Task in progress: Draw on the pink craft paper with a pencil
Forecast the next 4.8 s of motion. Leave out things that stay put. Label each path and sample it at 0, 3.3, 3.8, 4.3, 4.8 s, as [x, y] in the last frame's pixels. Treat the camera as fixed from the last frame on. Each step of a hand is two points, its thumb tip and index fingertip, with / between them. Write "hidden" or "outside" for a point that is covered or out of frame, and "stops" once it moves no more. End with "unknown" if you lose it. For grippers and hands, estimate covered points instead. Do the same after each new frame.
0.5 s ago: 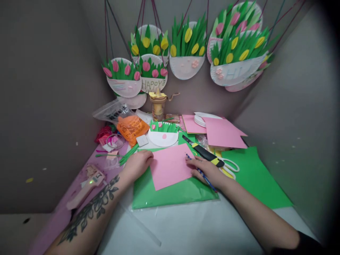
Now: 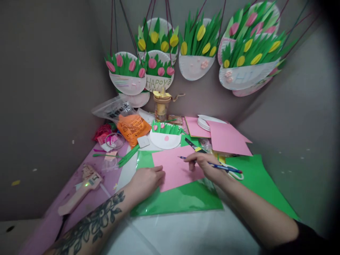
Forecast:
blue patterned pencil: [211, 165] [165, 176] [182, 199] stops
white earbud case with lanyard: hidden [82, 126] hidden [198, 253] [199, 246]
pink craft paper sheet: [176, 168] [183, 167] stops
left hand: [163, 179]/[163, 180] [90, 128]/[83, 124] unknown
right hand: [195, 160]/[184, 162] [164, 169]/[157, 169] outside/[207, 225] outside/[194, 231] [222, 243]/[215, 229]

